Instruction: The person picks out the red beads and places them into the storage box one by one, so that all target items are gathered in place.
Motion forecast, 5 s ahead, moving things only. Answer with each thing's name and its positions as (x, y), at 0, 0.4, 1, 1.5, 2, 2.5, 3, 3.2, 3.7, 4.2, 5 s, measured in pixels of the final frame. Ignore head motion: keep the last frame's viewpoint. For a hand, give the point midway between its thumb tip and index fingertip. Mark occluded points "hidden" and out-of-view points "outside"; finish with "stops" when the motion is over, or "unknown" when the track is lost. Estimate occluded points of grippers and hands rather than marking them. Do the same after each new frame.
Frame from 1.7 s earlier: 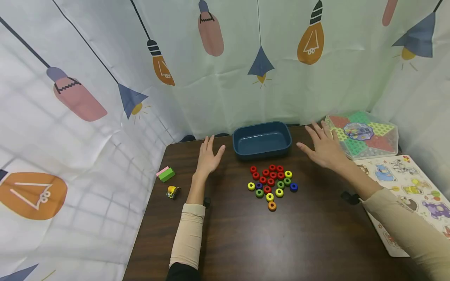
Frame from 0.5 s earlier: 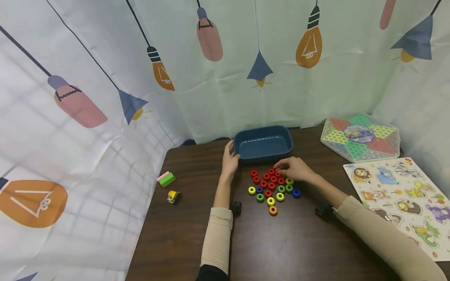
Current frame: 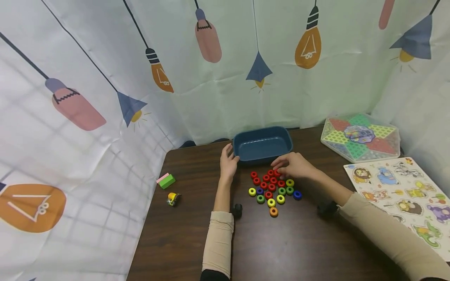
red ring bead: (277, 173) (268, 154) (243, 143) (244, 148) stops
red ring bead: (271, 173) (271, 173) (271, 173) (271, 173) (271, 173) (271, 173) (270, 174) (270, 173) (254, 146) (250, 147) (250, 147)
right hand: (269, 169) (260, 150) (234, 140) (238, 146) (244, 145) (263, 171) (264, 173) (262, 172) (246, 144) (244, 144) (261, 169)

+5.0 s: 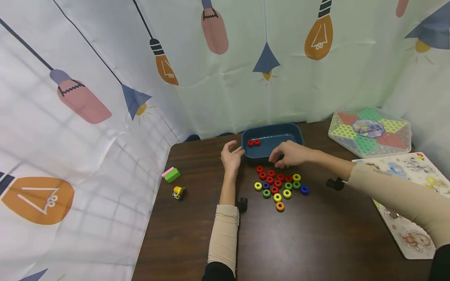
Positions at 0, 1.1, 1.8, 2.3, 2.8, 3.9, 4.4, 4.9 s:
red ring bead: (288, 179) (274, 151) (263, 139) stops
red ring bead: (281, 177) (281, 177) (281, 177) (281, 177) (281, 177) (273, 158) (268, 137) (268, 140)
right hand: (267, 165) (266, 149) (256, 137) (258, 137) (268, 168) (266, 155) (262, 134) (264, 138)

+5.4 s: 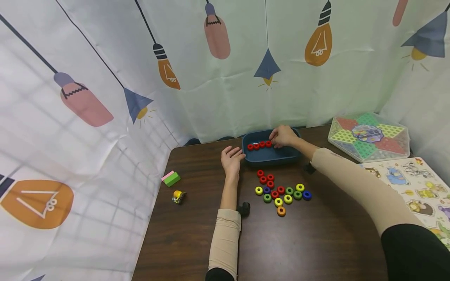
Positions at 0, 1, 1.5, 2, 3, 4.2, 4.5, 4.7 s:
red ring bead: (281, 190) (279, 189) (279, 190) (274, 167) (265, 156) (273, 141) stops
right hand: (266, 141) (269, 190) (268, 187) (266, 163) (258, 155) (262, 144) (260, 166) (261, 174)

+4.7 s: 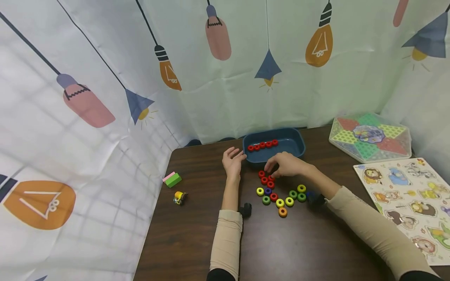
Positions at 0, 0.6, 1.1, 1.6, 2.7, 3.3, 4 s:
red ring bead: (271, 178) (272, 178) (260, 155) (250, 155) stops
red ring bead: (264, 180) (264, 180) (264, 180) (264, 180) (263, 181) (257, 176) (256, 155)
right hand: (262, 175) (264, 180) (253, 157) (244, 154) (254, 183) (248, 175) (249, 153)

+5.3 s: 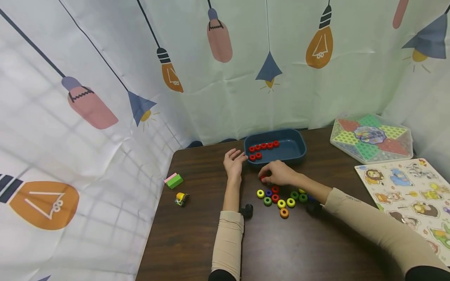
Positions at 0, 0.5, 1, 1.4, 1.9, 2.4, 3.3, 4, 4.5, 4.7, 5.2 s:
red ring bead: (263, 178) (260, 172) (263, 149) (264, 153) stops
red ring bead: (275, 189) (275, 189) (275, 189) (275, 189) (275, 189) (275, 191) (269, 161) (271, 152) stops
right hand: (254, 180) (253, 170) (256, 147) (258, 151) (262, 164) (268, 191) (261, 158) (265, 149) (265, 170) (264, 187) (265, 192)

